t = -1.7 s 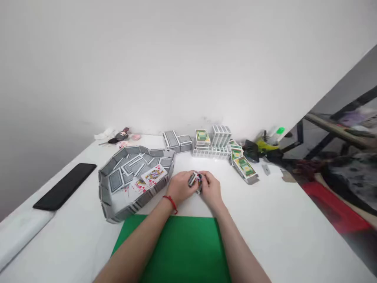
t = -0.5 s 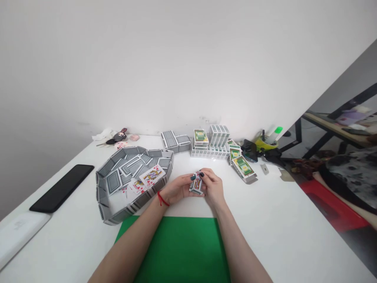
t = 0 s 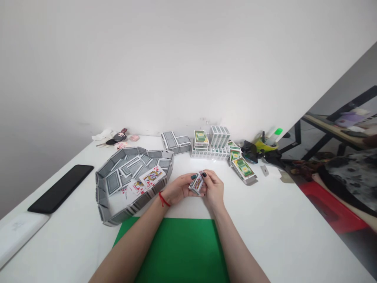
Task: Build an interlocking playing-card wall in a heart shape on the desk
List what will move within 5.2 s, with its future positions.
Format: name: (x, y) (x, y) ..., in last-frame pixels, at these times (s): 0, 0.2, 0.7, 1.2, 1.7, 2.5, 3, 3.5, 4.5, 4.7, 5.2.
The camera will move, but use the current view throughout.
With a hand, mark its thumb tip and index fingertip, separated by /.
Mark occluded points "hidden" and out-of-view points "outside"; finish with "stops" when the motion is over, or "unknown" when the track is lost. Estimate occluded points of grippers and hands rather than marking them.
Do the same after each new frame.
folded gray-backed card unit: (197, 184) (200, 183) (194, 184) (193, 178) (193, 177) (194, 174) (197, 175) stops
left hand: (196, 179)/(203, 177) (197, 179)/(197, 176) (197, 180)/(199, 173) (196, 187)/(196, 167) (195, 185)/(195, 167) (191, 182)/(191, 168) (192, 183)/(194, 170) (198, 186)/(195, 167) (194, 185)/(195, 168) (196, 188)/(197, 171) (196, 190)/(197, 172)
right hand: (204, 174)/(201, 175) (206, 173)/(203, 174) (200, 176)/(200, 175) (203, 174)/(199, 178) (198, 179)/(196, 173) (195, 179)/(199, 169) (192, 181)/(195, 172) (194, 179)/(198, 170) (200, 179)/(203, 165) (200, 180)/(204, 163) (202, 181)/(202, 166)

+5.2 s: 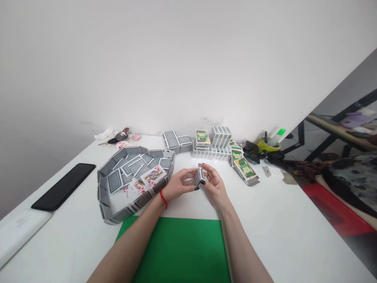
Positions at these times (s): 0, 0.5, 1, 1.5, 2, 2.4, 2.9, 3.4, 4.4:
left hand: (197, 190)/(198, 172) (196, 187)/(198, 171) (194, 186)/(198, 171) (194, 184)/(196, 169) (193, 178)/(196, 174) (190, 172)/(190, 179) (191, 175)/(189, 185) (193, 176)/(192, 184) (192, 177)/(193, 185)
right hand: (203, 181)/(203, 166) (202, 177)/(198, 169) (202, 175)/(202, 187) (201, 177)/(197, 177) (198, 176)/(198, 181) (200, 174)/(195, 179) (200, 175)/(197, 175) (201, 175)/(202, 166) (199, 178)/(201, 168)

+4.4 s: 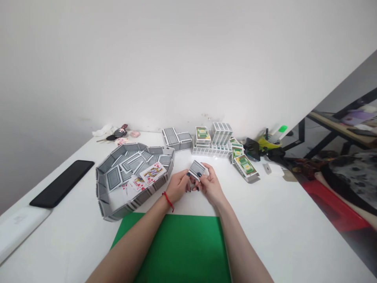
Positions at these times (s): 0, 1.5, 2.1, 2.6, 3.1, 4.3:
folded gray-backed card unit: (197, 171) (195, 179) (194, 179) (197, 176) hidden hidden
left hand: (192, 173)/(192, 182) (193, 171)/(192, 179) (191, 170)/(191, 179) (190, 166)/(191, 174) unknown
right hand: (199, 175)/(201, 165) (200, 173)/(198, 177) (199, 171)/(195, 174) (206, 169)/(199, 170) (197, 172)/(194, 175) (194, 173)/(192, 176)

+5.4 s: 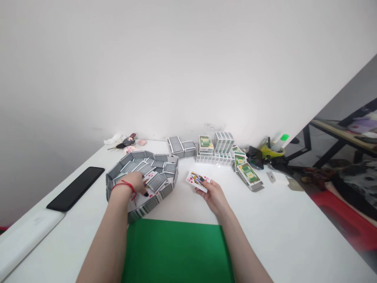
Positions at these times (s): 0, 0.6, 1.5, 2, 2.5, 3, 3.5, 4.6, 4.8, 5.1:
red-suit playing card: (148, 178) (164, 178) (192, 178) (211, 178) (209, 177) (210, 177) (212, 178) (207, 181) (210, 179) (211, 181)
left hand: (144, 193)/(143, 186) (135, 165)/(138, 165) (195, 178)/(196, 174) (200, 176)/(199, 172) (198, 176)/(198, 175) (198, 176)/(198, 175) (198, 179)/(202, 177) (194, 176)/(193, 185) (197, 178)/(196, 185) (200, 180)/(199, 188)
right hand: (202, 181)/(200, 180) (202, 179)/(199, 181) (200, 185)/(197, 179) (207, 179)/(206, 175) (205, 180)/(205, 175) (205, 180)/(205, 176) (207, 180)/(207, 177) (201, 183)/(202, 183) (205, 182)/(203, 180) (205, 183)/(204, 180)

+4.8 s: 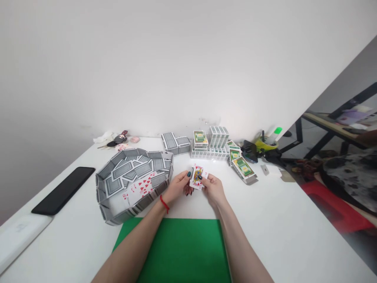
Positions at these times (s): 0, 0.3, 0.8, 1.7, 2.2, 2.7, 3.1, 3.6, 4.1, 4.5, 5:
left hand: (191, 174)/(191, 182) (194, 177)/(194, 184) (194, 180)/(193, 188) (194, 176)/(193, 184) (191, 173)/(192, 181) (188, 175)/(187, 183) (189, 175)/(187, 183) (188, 175)/(184, 183) (188, 175)/(185, 183) (188, 175)/(187, 183) (197, 181)/(195, 185)

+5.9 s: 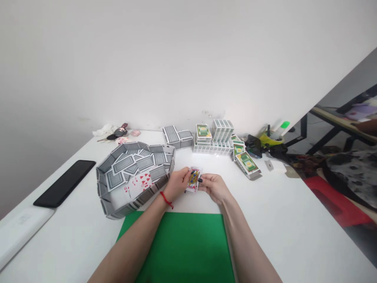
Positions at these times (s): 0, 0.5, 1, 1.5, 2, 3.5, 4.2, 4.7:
red face playing card: (193, 180) (193, 178) (196, 180) (193, 177) (195, 177) (198, 182) (203, 186) (201, 182)
left hand: (191, 172)/(187, 181) (190, 170)/(186, 178) (193, 172)/(189, 180) (189, 171)/(185, 179) (191, 170)/(188, 179) (195, 174)/(199, 169) (196, 181)/(206, 175) (196, 171)/(196, 178)
right hand: (199, 180)/(196, 180) (197, 175)/(200, 179) (201, 172)/(203, 179) (197, 180)/(198, 182) (195, 177)/(201, 179) (200, 175)/(196, 177) (203, 176)/(199, 177) (204, 173)/(199, 175)

